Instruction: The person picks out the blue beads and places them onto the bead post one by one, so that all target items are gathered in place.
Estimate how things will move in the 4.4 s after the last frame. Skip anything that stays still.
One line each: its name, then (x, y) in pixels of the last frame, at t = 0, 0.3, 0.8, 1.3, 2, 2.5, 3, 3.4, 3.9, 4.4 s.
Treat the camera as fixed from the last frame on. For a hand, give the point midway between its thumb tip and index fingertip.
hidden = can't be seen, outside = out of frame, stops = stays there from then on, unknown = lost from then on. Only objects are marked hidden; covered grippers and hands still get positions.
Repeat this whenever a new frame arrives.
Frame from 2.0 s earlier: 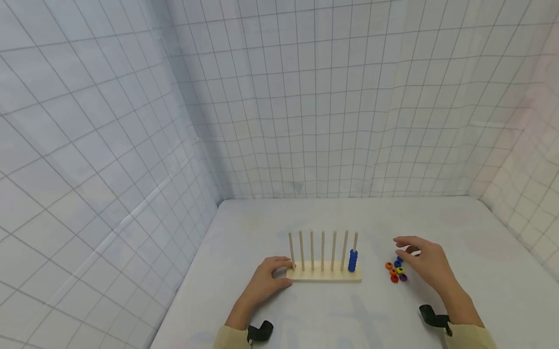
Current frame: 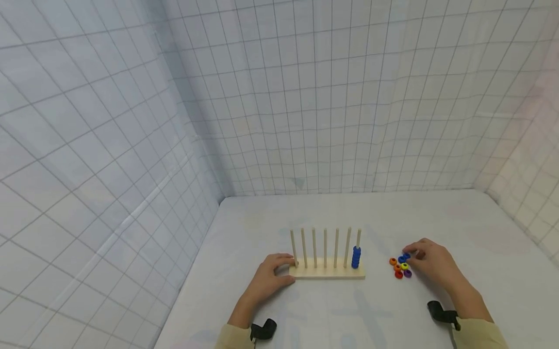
blue ring bead: (406, 255) (407, 255) (410, 253) (413, 250) (414, 245) (416, 241) (410, 238) (406, 234) (401, 231) (396, 229)
right hand: (396, 258) (397, 256) (399, 255) (400, 252) (402, 246) (404, 242) (399, 239) (395, 235) (390, 232) (384, 230)

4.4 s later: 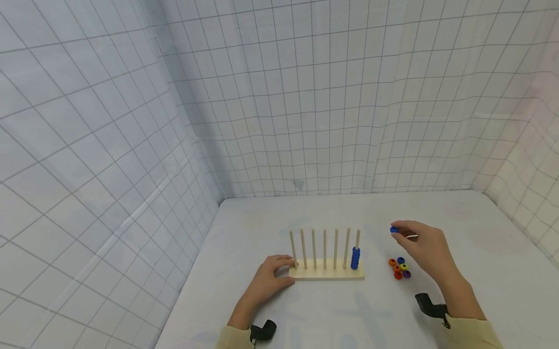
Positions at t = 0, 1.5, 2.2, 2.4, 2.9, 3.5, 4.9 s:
blue ring bead: (395, 230) (369, 226) (363, 224) (361, 225) (360, 227) (359, 229) (358, 234)
right hand: (383, 231) (357, 228) (352, 225) (351, 226) (349, 228) (348, 229) (348, 234)

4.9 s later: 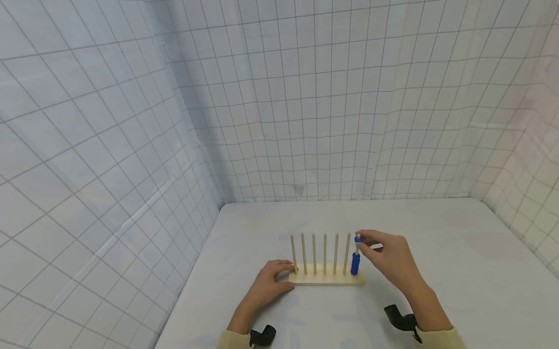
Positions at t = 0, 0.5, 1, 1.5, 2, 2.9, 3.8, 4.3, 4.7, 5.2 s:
blue ring bead: (358, 239) (358, 242) (357, 244) (357, 247) stops
right hand: (348, 240) (347, 243) (347, 245) (347, 247) (347, 250) (347, 252) (351, 251) (362, 249) (372, 249) (382, 250)

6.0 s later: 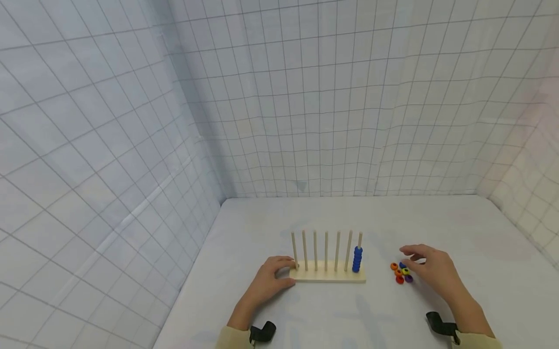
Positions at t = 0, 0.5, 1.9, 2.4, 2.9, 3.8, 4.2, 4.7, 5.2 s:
blue ring bead: (402, 265) (402, 265) (405, 264) (408, 265) (409, 264) (410, 261) (410, 259) (410, 257) (407, 254)
right hand: (392, 255) (392, 261) (396, 267) (398, 267) (398, 267) (399, 263) (398, 260) (398, 258) (394, 256)

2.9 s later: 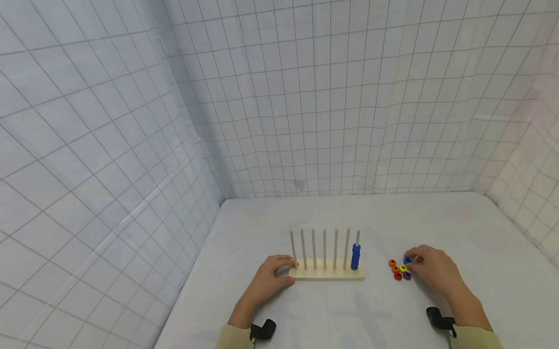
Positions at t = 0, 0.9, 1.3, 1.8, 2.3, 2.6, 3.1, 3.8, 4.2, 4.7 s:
blue ring bead: (407, 261) (408, 258) (408, 255) (408, 253) (405, 251) (402, 251) (398, 248) (389, 241) (386, 238) (384, 234)
right hand: (396, 264) (397, 259) (397, 257) (396, 255) (393, 253) (389, 253) (385, 251) (377, 243) (375, 239) (373, 235)

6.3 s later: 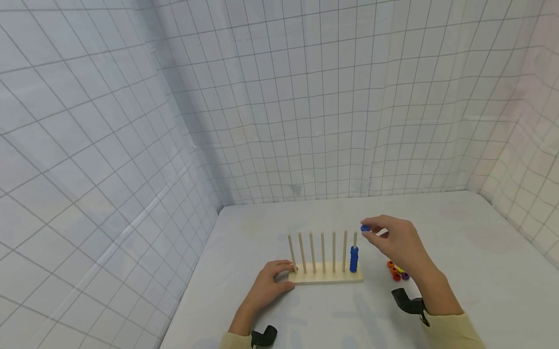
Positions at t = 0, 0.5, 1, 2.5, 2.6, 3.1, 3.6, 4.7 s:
blue ring bead: (365, 228) (360, 227) (357, 228) (355, 234) (356, 235) (355, 239) (355, 242) (355, 245)
right hand: (354, 230) (349, 229) (346, 230) (344, 236) (345, 237) (345, 240) (345, 243) (345, 247)

